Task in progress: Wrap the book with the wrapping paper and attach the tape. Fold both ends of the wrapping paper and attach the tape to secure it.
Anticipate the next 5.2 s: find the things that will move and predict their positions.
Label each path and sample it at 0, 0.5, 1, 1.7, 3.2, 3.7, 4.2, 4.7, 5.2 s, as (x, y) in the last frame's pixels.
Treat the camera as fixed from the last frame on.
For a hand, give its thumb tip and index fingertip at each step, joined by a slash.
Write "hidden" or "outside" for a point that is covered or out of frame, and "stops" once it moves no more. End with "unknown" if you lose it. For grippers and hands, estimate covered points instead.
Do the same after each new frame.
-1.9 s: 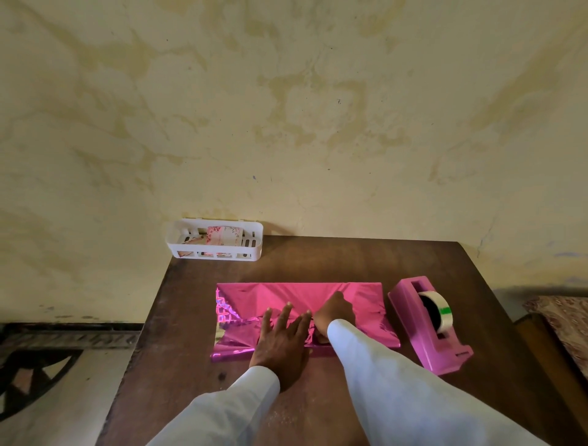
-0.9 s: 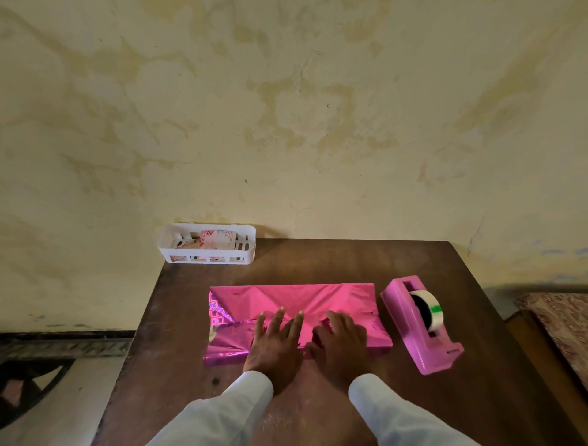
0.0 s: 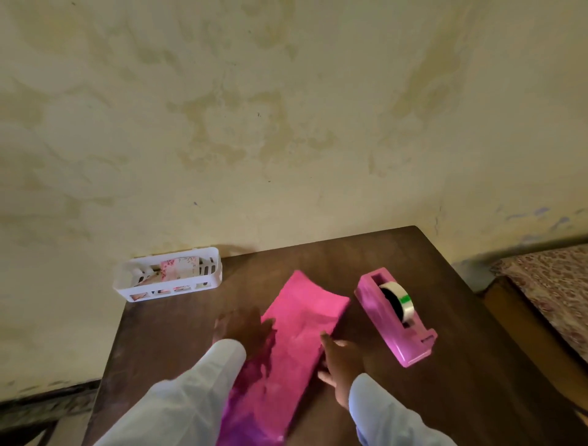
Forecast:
book wrapped in pink foil paper: (287, 357) (288, 366) (289, 268) (290, 289) (289, 299) (289, 298) (289, 299) (287, 296) (285, 293)
left hand: (272, 316)/(255, 319) (272, 327)/(261, 340) (258, 231)/(264, 234) (267, 270)/(267, 271) (263, 260)/(248, 260) (265, 240)/(264, 239) (270, 245)/(272, 248) (278, 278)/(286, 266) (283, 274)/(287, 262)
right hand: (320, 336)/(318, 352) (312, 326)/(313, 348) (312, 234)/(317, 239) (310, 270)/(320, 273) (282, 312)/(287, 278) (282, 309)/(284, 285) (280, 306)/(280, 278) (283, 302)/(278, 274) (279, 296)/(279, 265)

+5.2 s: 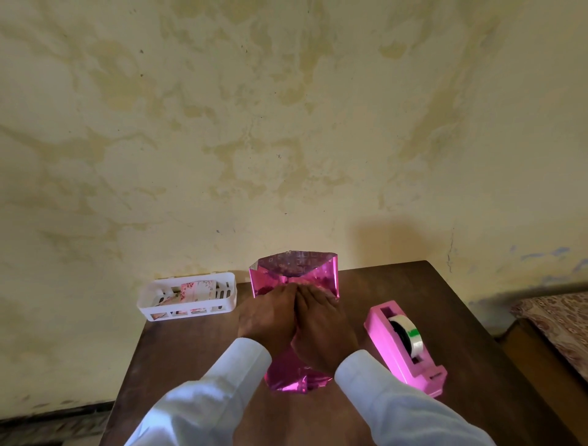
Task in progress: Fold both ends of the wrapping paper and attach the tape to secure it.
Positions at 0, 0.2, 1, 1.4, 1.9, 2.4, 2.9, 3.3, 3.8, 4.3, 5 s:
pink tape dispenser: (405, 349) (405, 349) (405, 349) (405, 349) (405, 349) (405, 349) (405, 349) (421, 363) (399, 346) (336, 321) (336, 321)
strip of clear tape: hidden hidden hidden hidden hidden hidden hidden hidden hidden (405, 381) (310, 286)
left hand: (294, 300)/(298, 289) (294, 297)/(295, 273) (294, 313)/(300, 287) (302, 317)/(301, 281) (302, 329)/(302, 287) (305, 325)/(302, 285) (303, 324)/(301, 283) (303, 324)/(301, 282) (298, 324)/(301, 280) (298, 325)/(302, 281) (297, 319)/(270, 270)
right hand: (290, 321)/(291, 292) (293, 323)/(299, 296) (364, 314)/(361, 305) (437, 340)/(438, 351) (422, 356)/(430, 358) (430, 360)/(430, 357) (449, 396)/(451, 400) (436, 391)/(439, 390) (400, 368)/(409, 370) (403, 388)/(413, 381) (330, 281)/(327, 282)

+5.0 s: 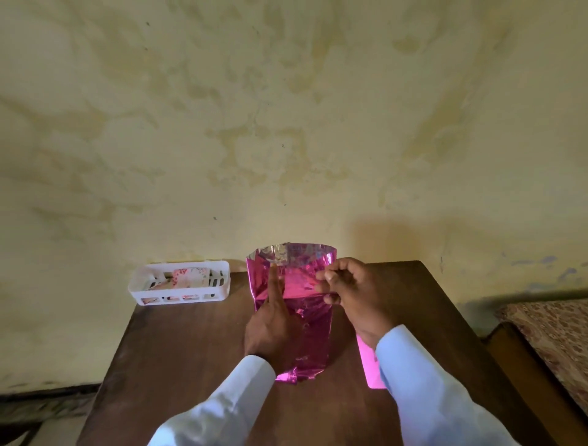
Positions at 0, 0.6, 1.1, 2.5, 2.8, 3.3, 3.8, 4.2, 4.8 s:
strip of clear tape: (308, 279) (287, 266) (286, 265) (291, 271) (292, 273) (293, 273) hidden hidden hidden
left hand: (292, 311)/(269, 260) (283, 312)/(263, 263) (284, 313)/(263, 262) (297, 314)/(261, 266) (288, 319)/(264, 267) (290, 316)/(266, 267) (294, 317)/(268, 265) (291, 315)/(266, 264) (300, 322)/(290, 279)
right hand: (329, 275)/(326, 275) (303, 267)/(294, 272) (302, 262)/(303, 264) (302, 290)/(298, 281) (303, 291)/(300, 279) (310, 292)/(306, 282) (305, 300)/(303, 279) (311, 295)/(308, 285) (325, 283)/(348, 268)

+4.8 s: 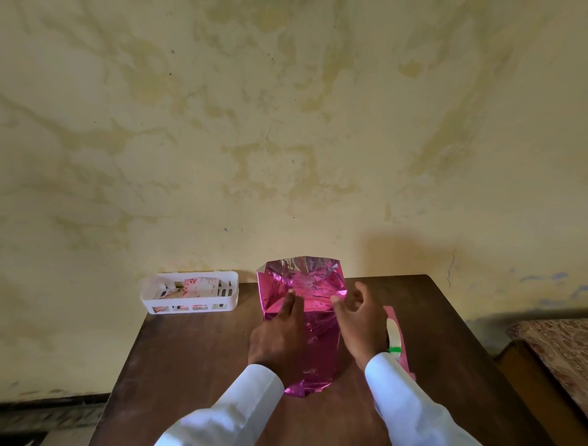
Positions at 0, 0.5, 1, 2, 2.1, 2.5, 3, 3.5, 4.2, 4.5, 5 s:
left hand: (308, 332)/(299, 289) (302, 325)/(303, 295) (299, 255)/(308, 232) (305, 271)/(308, 250) (303, 271)/(308, 248) (295, 256)/(306, 231) (301, 264)/(314, 239) (305, 285)/(310, 258) (304, 298)/(303, 270) stops
right hand: (333, 294)/(355, 280) (308, 339)/(309, 315) (305, 331)/(310, 310) (305, 320)/(304, 305) (307, 322)/(305, 305) (311, 330)/(311, 300) (311, 305)/(314, 278) (313, 326)/(317, 307) (323, 283)/(329, 264) (348, 267)/(348, 272) (331, 276)/(327, 269)

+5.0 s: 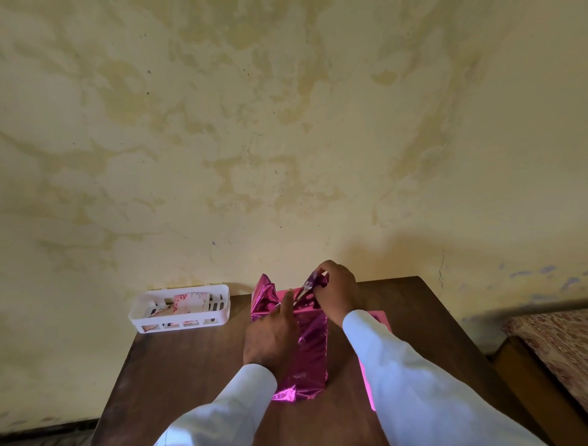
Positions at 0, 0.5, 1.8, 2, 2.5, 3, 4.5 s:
left hand: (289, 308)/(289, 283) (292, 314)/(287, 284) (293, 315)/(274, 274) (289, 316)/(273, 274) (278, 308)/(277, 282) (269, 284)/(263, 260) (248, 274)/(250, 278)
right hand: (318, 285)/(315, 278) (333, 271)/(331, 260) (296, 323)/(293, 288) (290, 312)/(289, 279) (293, 313)/(290, 299) (291, 325)/(288, 302) (292, 338)/(290, 308)

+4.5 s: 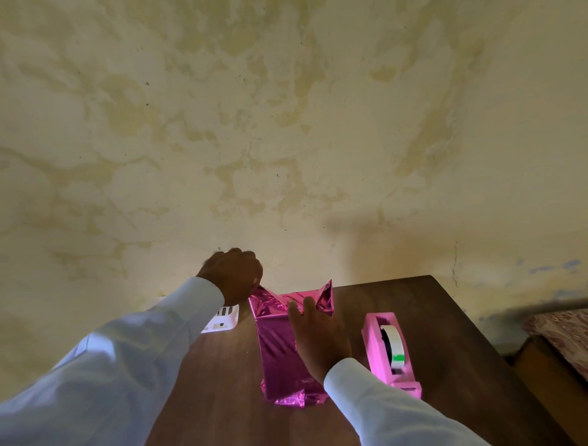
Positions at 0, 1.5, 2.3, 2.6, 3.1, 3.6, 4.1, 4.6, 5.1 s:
left hand: (251, 279)/(254, 283) (289, 308)/(298, 293) (287, 325)/(297, 300) (307, 335)/(318, 292) (310, 339)/(318, 292) (309, 338)/(315, 292) (303, 333)/(316, 291) (303, 336)/(314, 290) (306, 334)/(306, 285)
right hand: (298, 343)/(295, 312) (303, 339)/(300, 315) (323, 335)/(332, 311) (321, 317)/(341, 305) (332, 289)/(338, 293) (350, 290)/(352, 282) (319, 283)/(331, 294) (340, 283)/(340, 289) (321, 299)/(327, 302)

